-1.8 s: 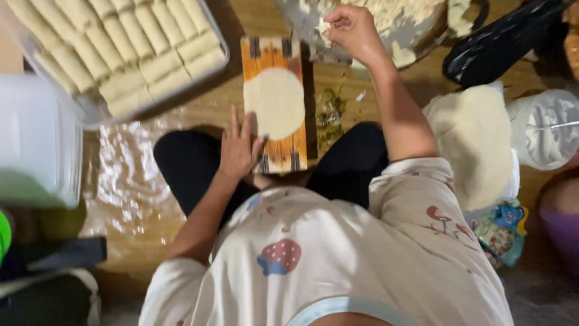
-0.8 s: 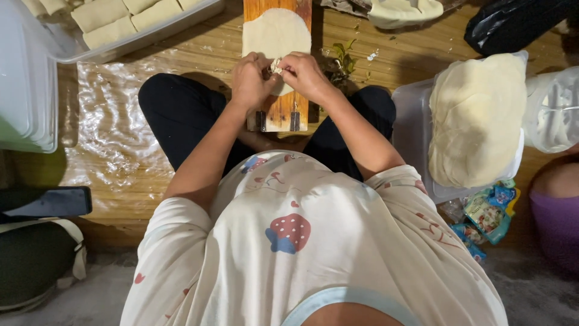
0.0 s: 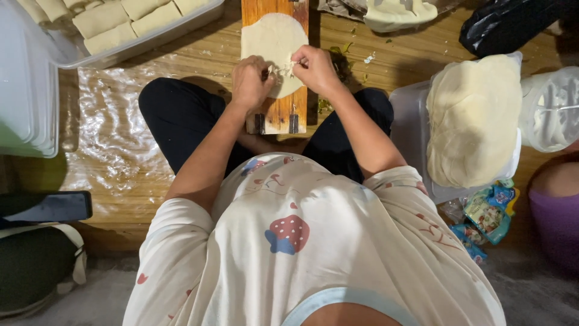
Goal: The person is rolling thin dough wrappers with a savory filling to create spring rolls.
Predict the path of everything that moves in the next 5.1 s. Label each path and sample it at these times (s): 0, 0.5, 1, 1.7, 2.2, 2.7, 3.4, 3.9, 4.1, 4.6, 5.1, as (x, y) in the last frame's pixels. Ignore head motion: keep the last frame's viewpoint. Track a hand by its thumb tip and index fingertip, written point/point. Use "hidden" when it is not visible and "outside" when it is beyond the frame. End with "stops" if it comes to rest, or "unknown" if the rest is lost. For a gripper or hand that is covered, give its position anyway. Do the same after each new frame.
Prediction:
pinch of shredded filling: (281, 70) (280, 67) (276, 68) (281, 72) (275, 73) (271, 74) (272, 77) stops
left hand: (270, 78)/(268, 68) (274, 76)/(272, 70) (268, 79)/(268, 71) (272, 78)/(271, 74) (261, 68)/(266, 64) (259, 82)/(259, 67) (256, 84)/(259, 71) (260, 82)/(260, 70) (260, 82)/(261, 59) (267, 73)/(266, 68) (264, 90)/(264, 61)
right hand: (297, 68)/(293, 64) (294, 66)/(289, 65) outside (299, 80)/(297, 82) (292, 73)/(287, 75) (286, 76)/(281, 73) (283, 74)/(274, 72) (282, 64)/(282, 66) (284, 68)/(284, 68) (324, 20)/(322, 15) (293, 84)/(287, 50)

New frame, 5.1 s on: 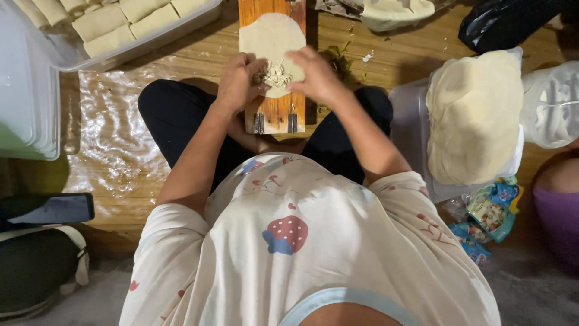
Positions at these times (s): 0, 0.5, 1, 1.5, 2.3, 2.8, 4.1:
round dough wrapper: (272, 50) (272, 50) (273, 48) (275, 47) (277, 47) (275, 46) (259, 45)
left hand: (264, 90)/(264, 62) (265, 90)/(258, 61) (273, 91)/(272, 88) (265, 87)/(264, 77) (261, 67)/(259, 62) (289, 99)/(283, 69) (272, 88)/(274, 66)
right hand: (293, 85)/(287, 51) (287, 85)/(283, 66) (285, 95)/(285, 83) (285, 79)/(286, 78) (290, 70)/(290, 65) (290, 70)/(291, 68) (275, 122)/(298, 92)

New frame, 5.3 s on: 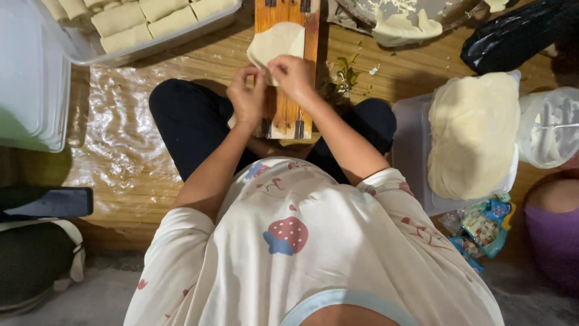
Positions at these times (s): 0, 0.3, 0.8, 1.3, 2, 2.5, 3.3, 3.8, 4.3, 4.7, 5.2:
round dough wrapper: (275, 49) (276, 49) (279, 49) (287, 58) (290, 60) (291, 59) (291, 50) (296, 30) (287, 75) (279, 78) (282, 97)
left hand: (261, 75)/(258, 74) (279, 84)/(276, 81) (281, 86)/(279, 71) (288, 94)/(280, 75) (279, 69)/(283, 63) (281, 73)/(281, 65) (279, 42)/(281, 32) (288, 39)/(289, 28) (283, 88)/(271, 47) (270, 92)/(273, 56) (266, 92)/(262, 80)
right hand: (273, 68)/(269, 67) (274, 54)/(275, 40) (284, 56)/(283, 42) (294, 100)/(296, 81) (303, 72)/(296, 65) (303, 77)/(296, 67) (304, 46)/(298, 40) (301, 42)/(300, 31) (281, 92)/(298, 52) (285, 96)/(285, 68) (294, 100)/(297, 90)

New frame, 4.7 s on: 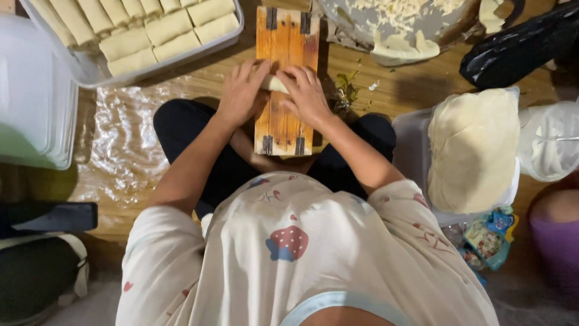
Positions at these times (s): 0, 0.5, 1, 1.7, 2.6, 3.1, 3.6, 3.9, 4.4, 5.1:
round dough wrapper: (276, 84) (279, 103) (281, 104) (176, 44) hidden hidden hidden hidden hidden hidden
left hand: (267, 98)/(269, 64) (264, 98)/(259, 87) (272, 113)/(272, 89) (159, 34)/(157, 37) outside (228, 35)/outside (284, 85)/(291, 62) (278, 83)/(285, 60) stops
right hand: (282, 102)/(281, 75) (290, 105)/(293, 96) (277, 112)/(281, 91) (247, 109)/(249, 78) (318, 136)/(316, 119) (504, 180)/(504, 177) (492, 195)/(496, 196) (488, 196)/(495, 200) (492, 198)/(493, 199) (496, 200)/(496, 202)

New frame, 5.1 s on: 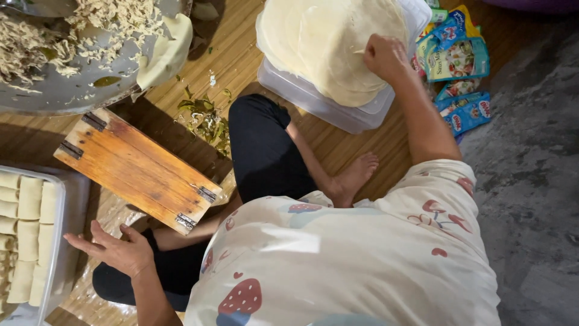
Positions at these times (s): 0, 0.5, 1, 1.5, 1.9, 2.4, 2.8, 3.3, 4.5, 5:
round dough wrapper: hidden (359, 40) (345, 41) (345, 41) (358, 30) (399, 29) (452, 26) (228, 36) (70, 257) (90, 247)
left hand: (121, 227)/(94, 222) (124, 227)/(103, 221) (124, 228)/(105, 222) (122, 227)/(104, 221) (121, 237)/(105, 226) (121, 242)/(105, 232) (121, 239)/(106, 232) (194, 135)/(169, 114) (86, 255)/(81, 252) (100, 241)/(95, 240)
right hand: (370, 54)/(373, 54) (380, 28)/(376, 36) (353, 58)/(367, 53) (365, 53)/(364, 49) (368, 30)/(383, 23) (430, 21)/(429, 24) (495, 2)/(488, 3) (292, 3)/(280, 8) (122, 218)/(116, 208) (137, 205)/(121, 205)

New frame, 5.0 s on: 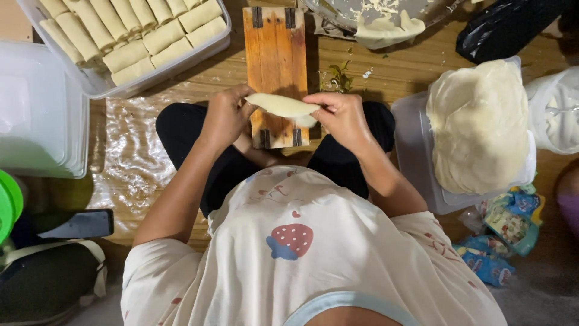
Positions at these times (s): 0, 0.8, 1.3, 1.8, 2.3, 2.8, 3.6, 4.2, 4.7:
round dough wrapper: (283, 107) (274, 56) (273, 69) stops
pinch of shredded filling: hidden hidden hidden hidden outside (318, 23) (277, 89) stops
left hand: (258, 102)/(258, 97) (250, 79)/(262, 61) (280, 119)/(270, 87) (279, 121)/(266, 88) (278, 124)/(264, 90) (271, 119)/(257, 89) (267, 97)/(269, 83) (272, 101)/(272, 84) (268, 98)/(266, 84)
right hand: (312, 112)/(307, 100) (305, 82)/(298, 69) (328, 84)/(324, 70) outside outside (325, 25)/(318, 13) (290, 89)/(285, 89) (281, 99)/(277, 85) (283, 92)/(280, 92)

